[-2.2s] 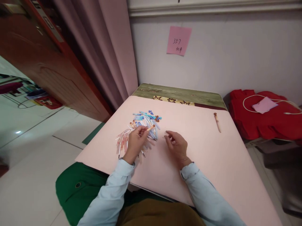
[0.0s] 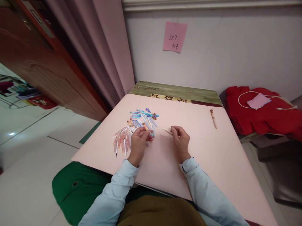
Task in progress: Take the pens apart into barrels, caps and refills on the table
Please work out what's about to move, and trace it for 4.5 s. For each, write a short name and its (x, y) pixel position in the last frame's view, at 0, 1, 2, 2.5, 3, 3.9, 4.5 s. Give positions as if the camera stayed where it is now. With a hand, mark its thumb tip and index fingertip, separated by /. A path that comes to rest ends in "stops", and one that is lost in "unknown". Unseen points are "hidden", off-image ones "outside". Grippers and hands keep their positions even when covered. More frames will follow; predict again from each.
orange pen cap with brown topper: (145, 127) (144, 128) (149, 130) (170, 123) (166, 123) (153, 114) (154, 115)
peach pen barrel: (168, 132) (162, 130) (161, 133) hidden hidden (164, 131) (164, 131)
left hand: (151, 131)/(149, 131) (144, 129)/(144, 126) (148, 130)/(148, 128) (167, 120)/(167, 120) (165, 120)/(164, 119) (152, 116)/(152, 112) (152, 114)/(152, 112)
right hand: (172, 129)/(171, 129) (164, 135)/(164, 136) (163, 135)/(161, 134) (178, 124)/(178, 123) (169, 124)/(168, 124) (170, 124)/(169, 124) (164, 118)/(162, 120)

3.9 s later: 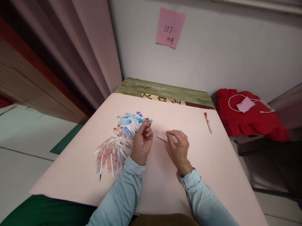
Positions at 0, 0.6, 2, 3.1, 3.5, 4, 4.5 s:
orange pen cap with brown topper: (147, 123) (149, 124) (125, 122) (100, 137) (101, 136) (104, 137) (105, 136)
left hand: (147, 124)/(146, 121) (147, 123)/(147, 121) (131, 123)/(125, 119) (97, 137)/(97, 129) (100, 137)/(99, 129) (103, 136)/(102, 128) (104, 136)/(103, 127)
right hand: (168, 134)/(167, 134) (161, 128)/(158, 129) (155, 142)/(154, 143) (139, 139)/(138, 137) (143, 138)/(140, 135) (143, 137)/(141, 138) (132, 138)/(132, 139)

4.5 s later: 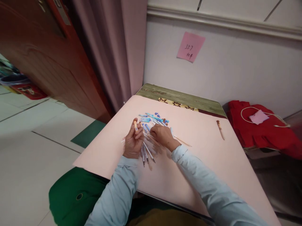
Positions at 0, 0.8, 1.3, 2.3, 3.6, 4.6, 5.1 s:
orange pen cap with brown topper: (136, 126) (141, 127) (161, 133) (185, 141) (178, 144) (157, 134) (158, 134)
translucent light blue pen cap: hidden (165, 133) (172, 137) (182, 141) (176, 134) stops
left hand: (135, 125)/(135, 118) (140, 126)/(142, 120) (163, 134)/(163, 132) (195, 143)/(188, 142) (176, 143)/(176, 142) (155, 134)/(156, 134) (154, 134)/(155, 133)
right hand: (153, 132)/(152, 133) (167, 135)/(167, 136) (182, 141)/(180, 140) (195, 142)/(192, 143) (192, 146)/(190, 149) (178, 135)/(175, 136) (176, 136)/(175, 137)

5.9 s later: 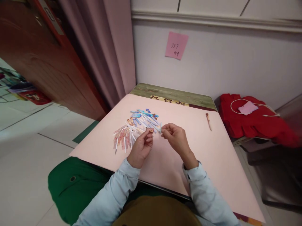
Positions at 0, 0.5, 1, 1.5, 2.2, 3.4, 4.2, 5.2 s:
peach pen barrel: hidden hidden hidden (169, 132) (162, 134) (163, 135) (162, 136) (158, 137)
left hand: (149, 130)/(149, 129) (153, 130)/(153, 130) (152, 131)/(152, 130) (151, 131)/(151, 130) (151, 130)/(150, 130) (155, 130)/(154, 132) stops
right hand: (163, 130)/(162, 131) (159, 131)/(158, 134) (167, 126)/(166, 128) (175, 134)/(174, 134) (169, 137)/(166, 135) (164, 137)/(164, 137) (163, 138)/(164, 138) (159, 139)/(161, 141)

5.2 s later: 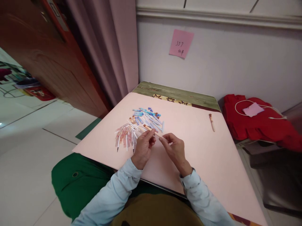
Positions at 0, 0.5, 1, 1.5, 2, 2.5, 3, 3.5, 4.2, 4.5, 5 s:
orange pen cap with brown topper: (148, 128) (148, 129) (148, 129) (159, 124) (164, 116) (163, 119) (163, 119) (158, 116) (156, 115) (155, 115) (153, 113)
peach pen barrel: (160, 136) (161, 137) (159, 135) (169, 129) (176, 125) (174, 127) (176, 126) (171, 130) (169, 127) stops
left hand: (155, 130)/(156, 131) (155, 130)/(155, 132) (155, 130)/(156, 131) (166, 122)/(164, 124) (171, 118)/(169, 121) (169, 119)/(166, 122) (166, 120)/(165, 121) (157, 116)/(157, 116) (156, 115)/(155, 116) (155, 114)/(155, 116) (153, 113)/(153, 114)
right hand: (161, 138)/(163, 140) (160, 139)/(162, 139) (163, 136)/(160, 143) (173, 129)/(171, 132) (175, 126)/(177, 127) (175, 126)/(175, 129) (176, 127)/(177, 128) (176, 133)/(176, 133) (169, 121)/(167, 122) (165, 112)/(166, 113) (170, 129)/(170, 130)

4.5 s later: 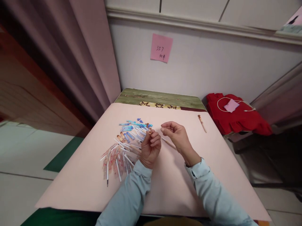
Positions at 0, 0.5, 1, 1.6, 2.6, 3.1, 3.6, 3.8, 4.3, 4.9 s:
orange pen cap with brown topper: (150, 131) (148, 130) (152, 130) (166, 137) (163, 135) (160, 134) (161, 134) (160, 133) (163, 133) (162, 132)
peach pen barrel: (168, 143) (166, 142) (167, 141) hidden (175, 146) (174, 139) (176, 142) stops
left hand: (150, 131)/(150, 133) (147, 129)/(148, 131) (152, 130)/(151, 129) (166, 136)/(166, 138) (163, 134)/(164, 137) (160, 132)/(160, 135) (164, 134)/(163, 136) (165, 134)/(164, 136) (170, 136)/(169, 138) (169, 136)/(170, 137)
right hand: (162, 129)/(162, 127) (168, 143)/(168, 144) (169, 142)/(169, 141) (176, 139)/(175, 139) (178, 142)/(178, 140) (179, 145)/(180, 144) (182, 146)/(180, 145) (182, 146)/(180, 145) (181, 146)/(181, 144) (176, 148)/(179, 144)

